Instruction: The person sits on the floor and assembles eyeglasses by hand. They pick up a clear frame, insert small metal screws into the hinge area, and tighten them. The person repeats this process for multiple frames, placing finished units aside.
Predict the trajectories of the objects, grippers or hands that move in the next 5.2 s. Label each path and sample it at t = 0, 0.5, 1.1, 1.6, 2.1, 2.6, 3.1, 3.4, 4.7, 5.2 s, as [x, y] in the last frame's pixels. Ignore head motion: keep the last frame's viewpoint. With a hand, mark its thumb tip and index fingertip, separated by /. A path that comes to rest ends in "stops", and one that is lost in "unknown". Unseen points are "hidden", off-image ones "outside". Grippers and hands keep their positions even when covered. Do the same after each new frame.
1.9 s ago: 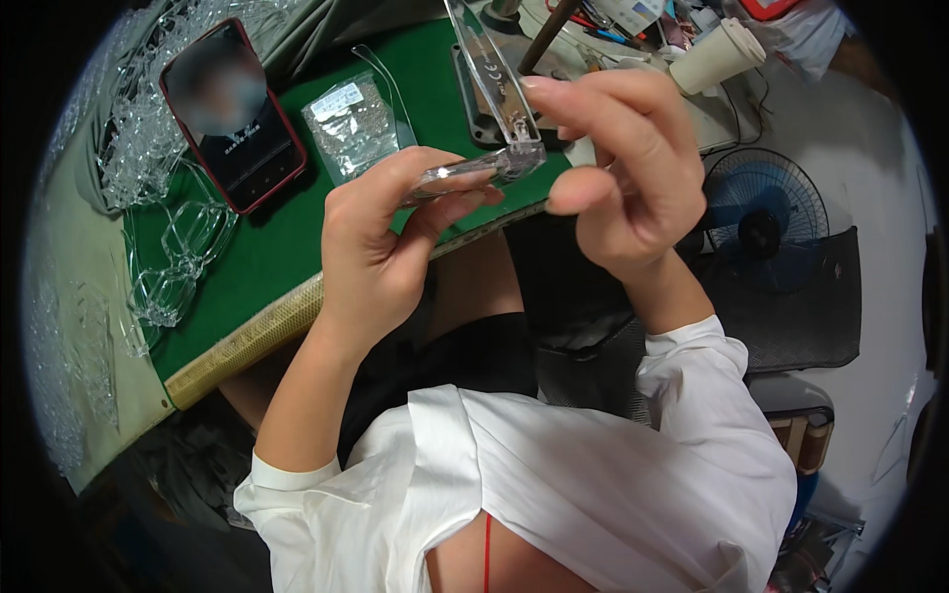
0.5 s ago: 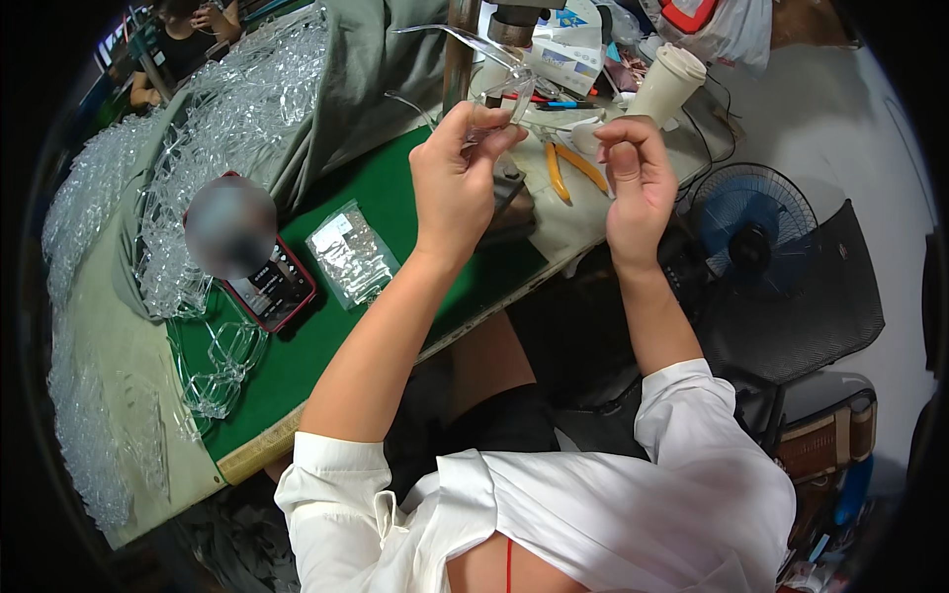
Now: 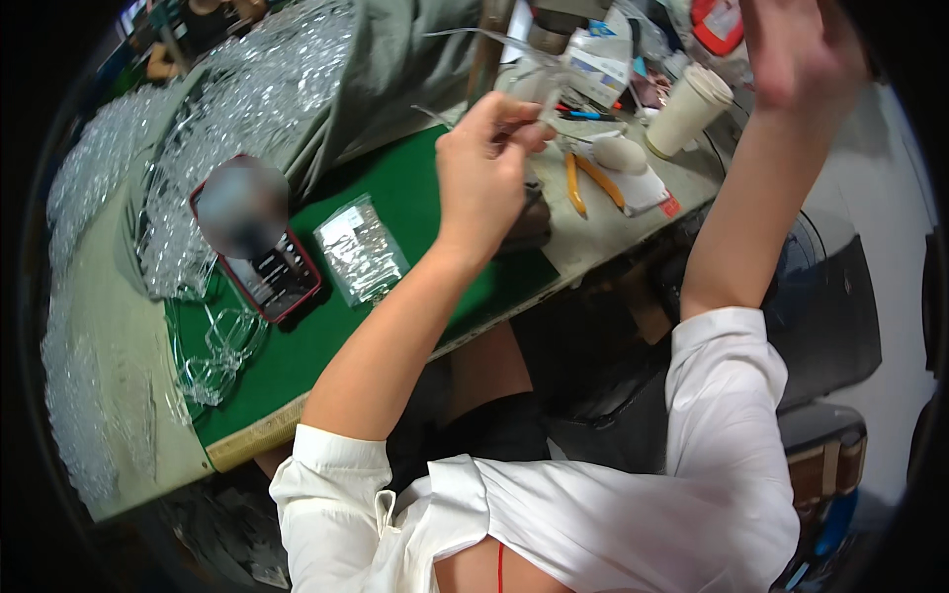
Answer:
clear eyeglass frame: [537, 92] [521, 111] [222, 510] [214, 480] [243, 409] [253, 409] [256, 410] [257, 409] [264, 375] [265, 380]
left hand: [534, 125]/[537, 118] [533, 141]/[527, 124] [152, 475]/[114, 458] [207, 478]/[202, 437] [290, 403]/[235, 378] [306, 402]/[261, 395] [296, 396]/[246, 383] [297, 392]/[248, 379] [305, 380]/[278, 369] [306, 393]/[284, 383]

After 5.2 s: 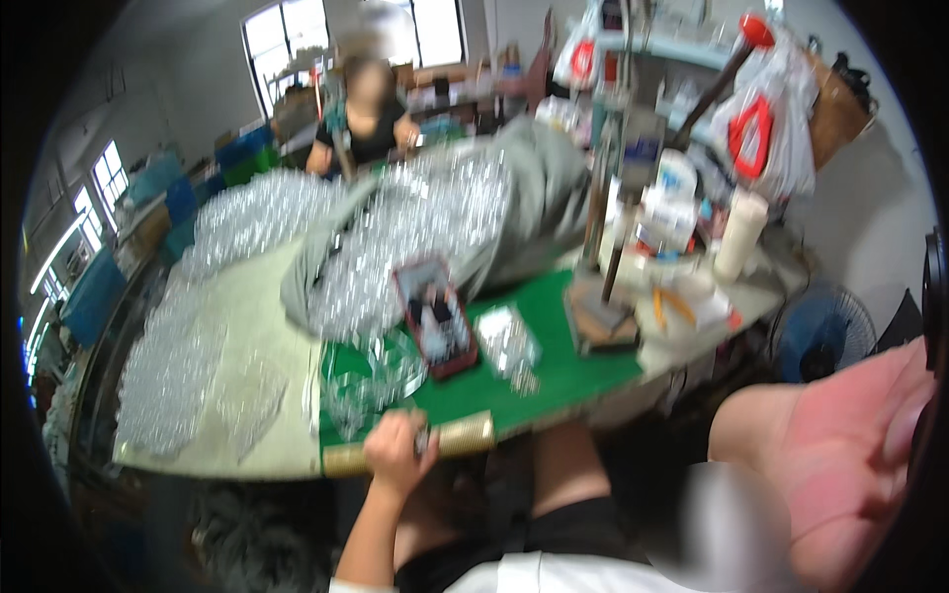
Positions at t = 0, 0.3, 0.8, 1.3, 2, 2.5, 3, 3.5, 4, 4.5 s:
clear eyeglass frame: [403, 415] [403, 417] [402, 423] [404, 425] [385, 427] [390, 424] [384, 414] [375, 419] [370, 417] [410, 440]
left hand: [435, 433]/[418, 422] [437, 432]/[422, 422] [432, 427]/[417, 417] [437, 431]/[409, 405] [420, 441]/[381, 407] [422, 435]/[392, 405] [421, 426]/[391, 386] [440, 422]/[409, 373] [434, 425]/[392, 380] [465, 451]/[412, 406]

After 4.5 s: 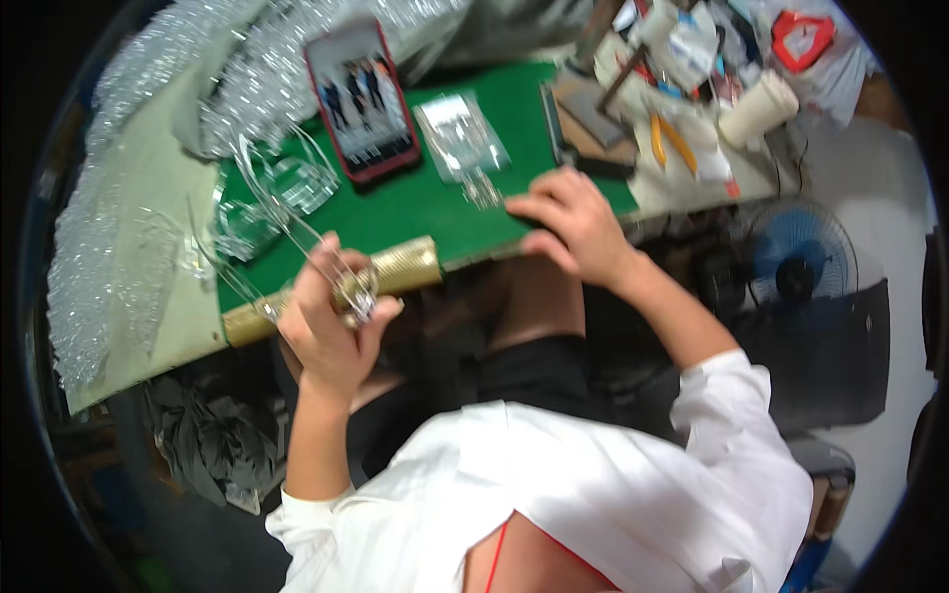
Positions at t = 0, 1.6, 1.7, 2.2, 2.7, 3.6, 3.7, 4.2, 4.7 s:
clear eyeglass frame: [326, 289] [387, 229] [398, 232] [441, 233] [290, 142] [335, 218] [334, 221] [381, 232] [499, 273]
left hand: [406, 300]/[328, 236] [444, 258]/[365, 164] [454, 264]/[375, 161] [495, 267]/[416, 144] [404, 122]/[368, 58] [411, 236]/[400, 160] [413, 240]/[400, 166] [473, 266]/[458, 180] [582, 347]/[602, 256]
right hand: [527, 246]/[520, 205] [544, 184]/[549, 183] [544, 184]/[550, 182] [536, 206]/[545, 198] [538, 206]/[546, 202] [543, 208]/[548, 203] [543, 208]/[549, 203] [547, 203]/[552, 197] [549, 196]/[556, 194]

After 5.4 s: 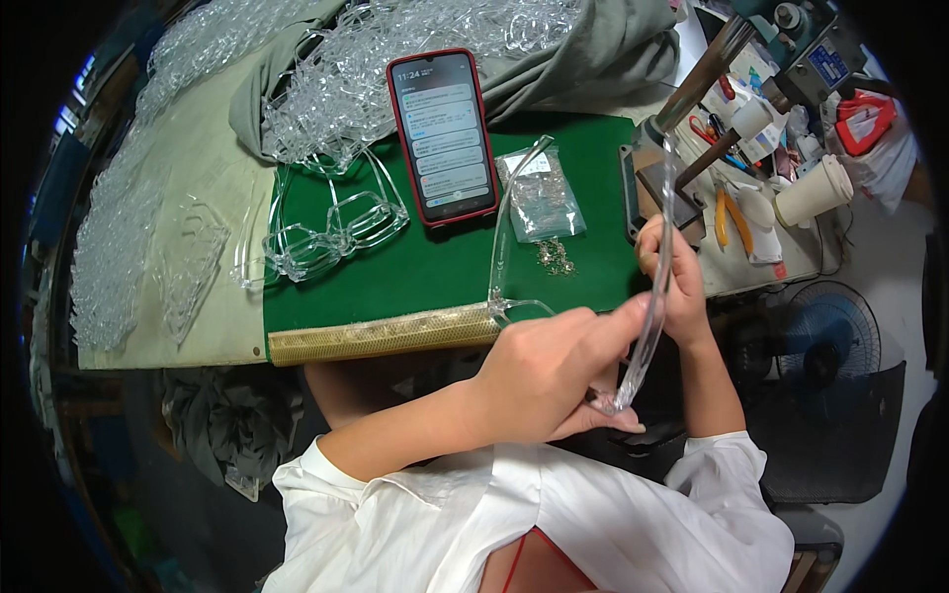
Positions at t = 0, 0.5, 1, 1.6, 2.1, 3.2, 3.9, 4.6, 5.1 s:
clear eyeglass frame: [578, 348] [600, 326] [602, 335] [610, 342] [607, 343] [617, 325] [652, 243] [711, 211] [692, 214]
left hand: [632, 431]/[637, 299] [646, 356]/[612, 220] [643, 366]/[614, 229] [647, 371]/[623, 243] [643, 377]/[620, 240] [655, 351]/[627, 230] [686, 277]/[635, 162] [683, 256]/[687, 228] [673, 264]/[675, 239]
right hand: [642, 257]/[646, 259] [626, 301]/[644, 292] [620, 308]/[637, 296] [633, 309]/[646, 296] [628, 313]/[639, 293] [629, 307]/[651, 282] [678, 250]/[665, 230] [725, 231]/[743, 176] [713, 230]/[724, 186]

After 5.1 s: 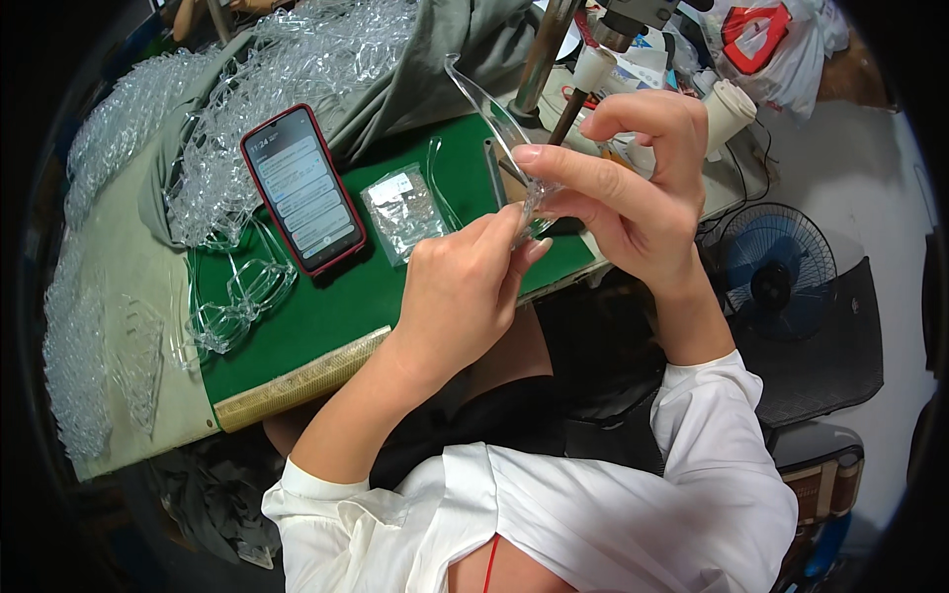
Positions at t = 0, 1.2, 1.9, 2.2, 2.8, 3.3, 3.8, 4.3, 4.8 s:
clear eyeglass frame: [529, 193] [501, 200] [502, 196] [513, 173] [597, 96] [593, 89] [601, 84] [182, 433] [144, 410]
left hand: [535, 246]/[527, 221] [517, 251]/[506, 219] [504, 246]/[512, 213] [515, 223]/[520, 193] [591, 141]/[583, 125] [593, 126]/[580, 122] [602, 122]/[587, 122] [167, 437]/[176, 418] [137, 412]/[158, 402]
right hand: [552, 202]/[533, 156] [518, 215]/[496, 162] [518, 196]/[500, 146] [526, 162]/[541, 111] [602, 85]/[621, 95] [648, 55]/[673, 46] [802, 59]/[813, 55] [581, 200]/[590, 175] [559, 204]/[554, 193]

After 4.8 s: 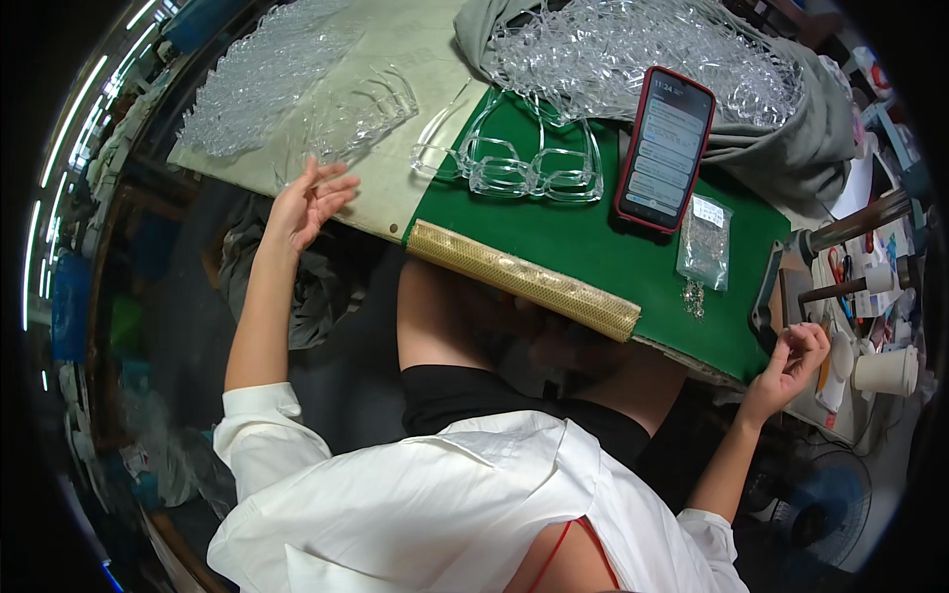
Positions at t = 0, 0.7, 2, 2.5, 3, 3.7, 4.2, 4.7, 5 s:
clear eyeglass frame: [316, 160] [330, 177] hidden hidden hidden hidden hidden hidden hidden
clear eyeglass frame: [534, 173] [534, 173] [552, 173] [413, 88] [588, 268] [707, 369] [718, 382] stops
left hand: [308, 157]/[336, 167] [311, 187]/[312, 181] [557, 96]/[537, 91] [462, 5]/outside [436, 169]/[518, 45] [709, 400]/[765, 305] [726, 412]/[769, 325] [732, 417]/[770, 324] [726, 406]/[768, 317]
right hand: [788, 335]/[793, 326] [776, 331]/[776, 327] [717, 328]/[716, 310] [717, 336]/[717, 325] [705, 330]/[713, 325] [763, 372]/[770, 366] [749, 377]/[768, 369] [754, 371]/[771, 364] [754, 370]/[772, 362]

